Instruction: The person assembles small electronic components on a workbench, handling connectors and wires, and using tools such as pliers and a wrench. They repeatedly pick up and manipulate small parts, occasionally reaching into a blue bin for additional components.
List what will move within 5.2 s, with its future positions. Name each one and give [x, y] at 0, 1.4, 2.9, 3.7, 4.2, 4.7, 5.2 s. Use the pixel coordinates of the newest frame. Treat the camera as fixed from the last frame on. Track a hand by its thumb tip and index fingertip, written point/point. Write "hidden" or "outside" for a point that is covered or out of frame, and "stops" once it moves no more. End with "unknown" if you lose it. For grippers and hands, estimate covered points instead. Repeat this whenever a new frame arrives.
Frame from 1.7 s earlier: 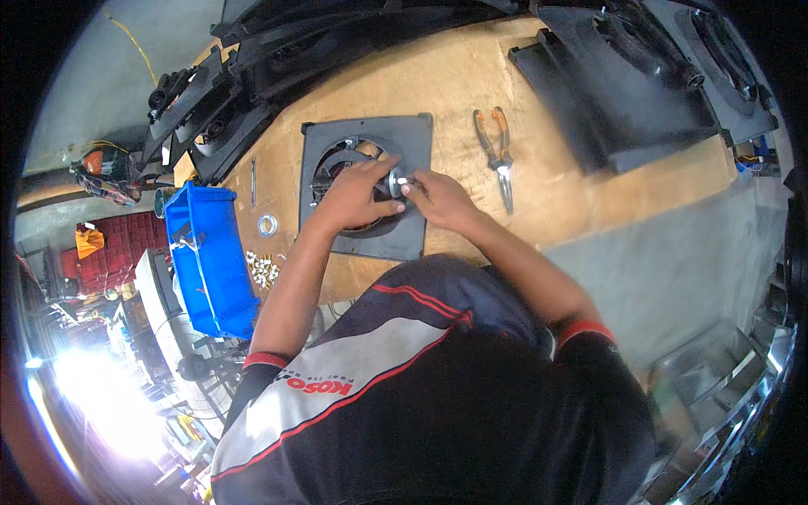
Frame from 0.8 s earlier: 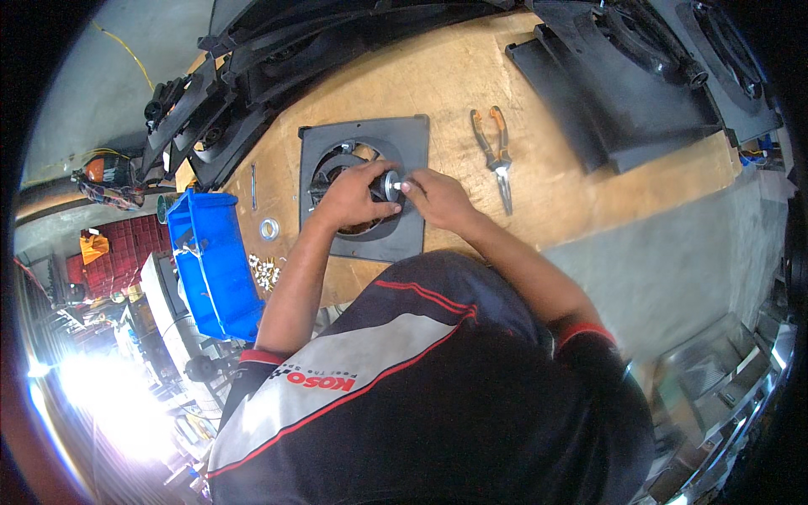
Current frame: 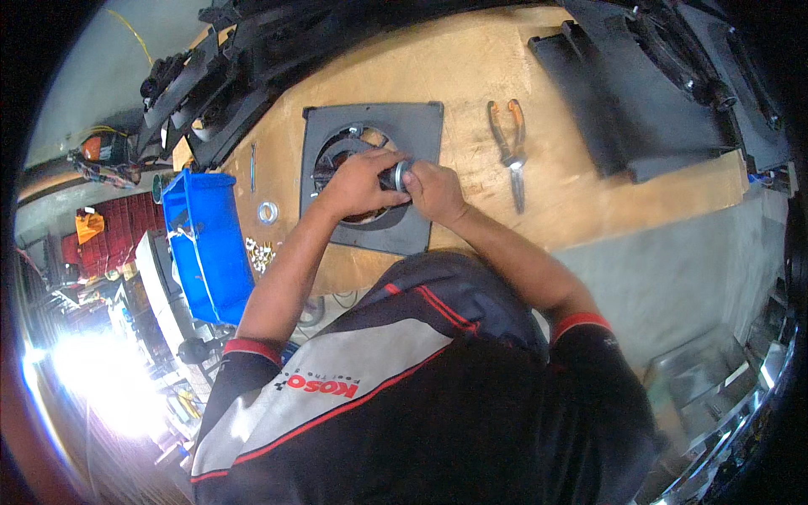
black square gas burner stand: [370, 178] [367, 179] [368, 174] [390, 217] [519, 306] [547, 310] [621, 171]
left hand: [403, 199]/[406, 155] [382, 187]/[379, 151] [384, 175]/[381, 146] [351, 185]/[349, 172] [385, 153]/[389, 146] [659, 206]/[680, 198] [677, 210]/[690, 171]
right hand: [403, 176]/[412, 176] [458, 214]/[463, 213] [419, 156]/[411, 167] [390, 212]/[394, 198] [502, 341]/[517, 333] [539, 317]/[543, 319] [611, 173]/[615, 167]

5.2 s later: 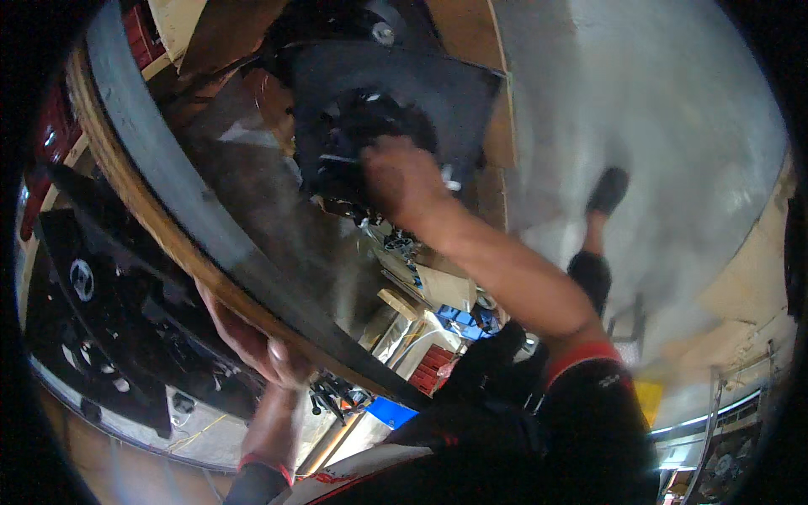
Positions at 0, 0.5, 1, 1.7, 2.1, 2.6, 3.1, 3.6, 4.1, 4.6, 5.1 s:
black square gas burner stand: [385, 126] [278, 88] [287, 84] hidden hidden hidden hidden hidden hidden hidden hidden
black square gas burner stand: [118, 363] [118, 363] [118, 363] [118, 363] [123, 360] [111, 365] [277, 479] [366, 384] [383, 355] [385, 358] [385, 363]
left hand: [274, 344]/[207, 286] [281, 331]/[224, 281] [293, 330]/[241, 280] [325, 281]/[271, 238] [416, 401]/[408, 371] [402, 374]/[397, 367] [402, 389]/[399, 381] [435, 400]/[433, 397] [418, 426]/[415, 424] [421, 390]/[422, 387] [420, 391]/[421, 388]
right hand: [381, 181]/[372, 164] [251, 119]/[251, 114] [251, 126]/[253, 123] [492, 170]/[496, 153] [99, 370]/[80, 356] [89, 380]/[72, 363] [248, 492]/[227, 481] [349, 398]/[332, 390] [373, 369]/[360, 356] [376, 372]/[363, 360] [376, 377]/[363, 365]

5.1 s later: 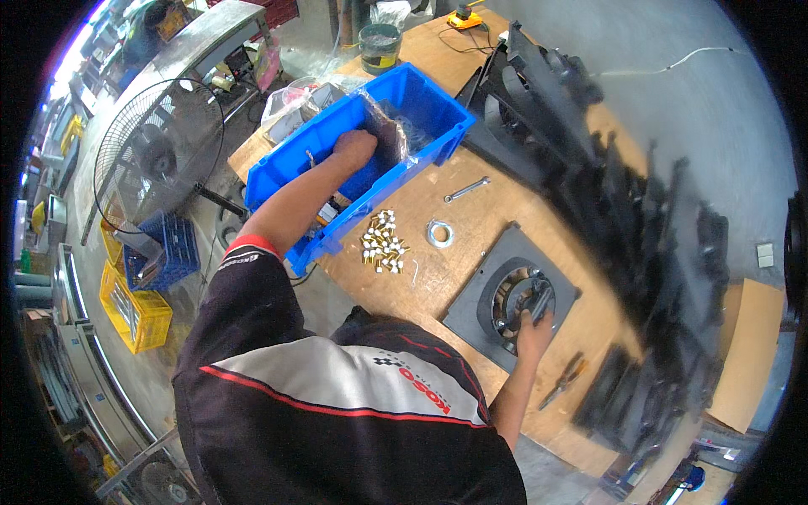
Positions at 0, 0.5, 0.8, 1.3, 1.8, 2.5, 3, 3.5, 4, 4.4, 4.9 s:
round silver metal disc with holes: hidden hidden hidden hidden [424, 123] [489, 340] [510, 352] [509, 350] [506, 349] [517, 352] [517, 352]
small brass nozzle fitting: hidden hidden hidden hidden hidden hidden hidden hidden hidden [429, 309] [477, 352]
strip of white thread tape: hidden hidden hidden hidden hidden hidden hidden hidden hidden [432, 312] [481, 355]
left hand: [365, 151]/[366, 149] [412, 118]/[413, 108] [406, 132]/[401, 129] [408, 148]/[401, 143] [406, 124]/[434, 114] [456, 310]/[458, 311] [408, 249]/[412, 252] [385, 259]/[386, 254] [383, 272]/[384, 260] [430, 309]/[431, 310] [469, 349]/[467, 352]
right hand: [525, 312]/[542, 305] [528, 315]/[545, 308] [524, 312]/[540, 306] [522, 316]/[539, 309] [525, 315]/[543, 309] [486, 351]/[494, 342] [508, 361]/[517, 357] [509, 356]/[520, 354] [502, 355]/[518, 353] [467, 369]/[474, 361] [473, 364]/[485, 351]

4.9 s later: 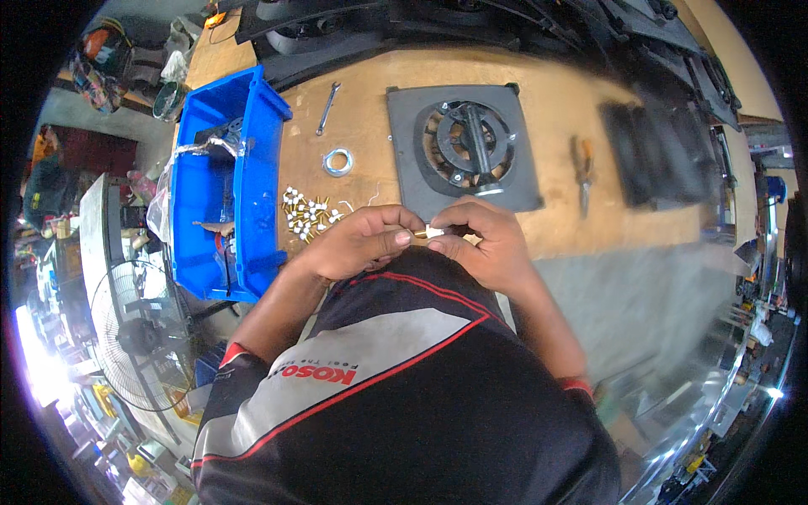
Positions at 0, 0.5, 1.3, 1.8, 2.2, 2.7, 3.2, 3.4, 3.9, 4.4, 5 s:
small brass nozzle fitting: [427, 232] [419, 238] [424, 246] [418, 244] [418, 251] [421, 240] [423, 255] [429, 255] [419, 239] [410, 207] [406, 203]
strip of white thread tape: [434, 231] [433, 237] [432, 247] [426, 246] [426, 243] [426, 239] [431, 252] [433, 257] [427, 241] [425, 210] [420, 208]
left hand: [414, 237]/[424, 238] [416, 245]/[414, 239] [414, 256]/[411, 242] [410, 256]/[407, 241] [413, 259]/[407, 248] [410, 244]/[401, 242] [418, 262]/[409, 257] [417, 259]/[409, 253] [407, 246]/[408, 231] [403, 218]/[399, 202] [401, 214]/[391, 202]
right hand: [430, 248]/[431, 224] [432, 244]/[435, 230] [433, 225]/[434, 230] [435, 239]/[428, 223] [431, 256]/[431, 251] [420, 257]/[422, 236] [427, 252]/[431, 256] [427, 244]/[430, 250] [428, 226]/[431, 235] [414, 225]/[414, 218] [417, 224]/[425, 230]

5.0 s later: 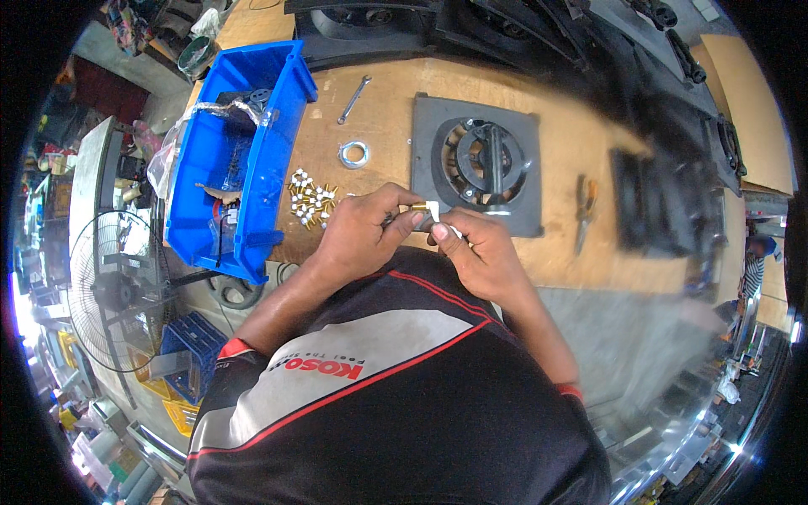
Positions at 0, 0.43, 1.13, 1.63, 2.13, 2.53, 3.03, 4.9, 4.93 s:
small brass nozzle fitting: [424, 207] [425, 206] [425, 208] [424, 219] [410, 190] [375, 166] [415, 186] [450, 236] [457, 234]
left hand: [416, 217]/[408, 204] [419, 215]/[409, 206] [415, 212]/[418, 212] [413, 223]/[421, 218] [406, 203]/[408, 188] [373, 177]/[375, 166] [402, 188]/[403, 189] [437, 235]/[433, 230] [436, 232]/[432, 227]
right hand: [434, 229]/[437, 237] [431, 223]/[429, 229] [432, 220]/[418, 236] [431, 230]/[416, 245] [427, 237]/[433, 244] [457, 222]/[460, 226] [477, 263]/[486, 262] [453, 243]/[456, 230] [460, 242]/[463, 232]

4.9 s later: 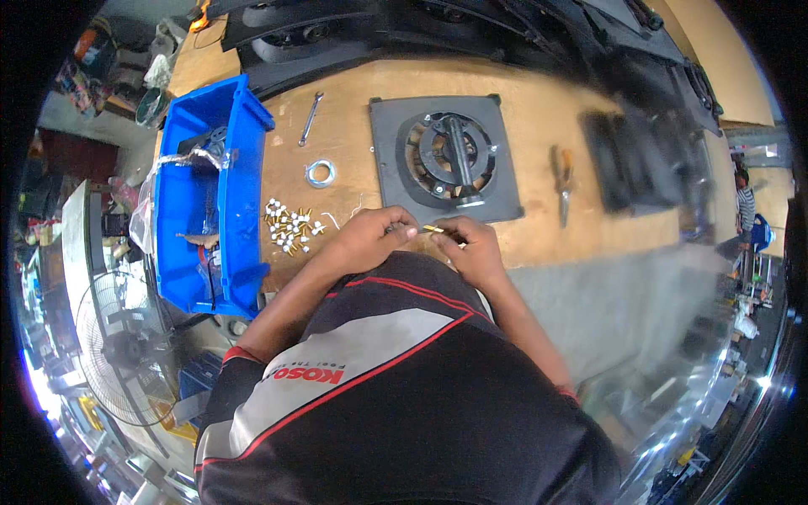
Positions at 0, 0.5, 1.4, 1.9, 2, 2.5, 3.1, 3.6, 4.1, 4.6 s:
round silver metal disc with holes: [470, 202] [470, 202] [470, 202] [470, 202] [470, 202] [469, 198] [469, 194] [461, 193] [453, 193] [461, 195]
small brass nozzle fitting: [433, 230] [464, 211] [463, 217] [478, 227] [481, 229] [497, 240] [469, 217] [451, 207] [461, 204] [464, 200]
left hand: [411, 232]/[407, 228] [393, 220]/[388, 218] [418, 226]/[414, 223] [448, 230]/[443, 219] [451, 238]/[449, 221] [465, 210]/[468, 201] [467, 198]/[474, 182] [457, 199]/[465, 188] [474, 194]/[468, 187] [480, 194]/[473, 185]
right hand: [438, 237]/[440, 226] [457, 217]/[466, 214] [456, 223]/[461, 217] [445, 240]/[448, 224] [446, 244]/[447, 226] [496, 248]/[495, 239] [467, 225]/[469, 214] [448, 211]/[448, 204] [456, 209]/[463, 202] [469, 200]/[454, 204]

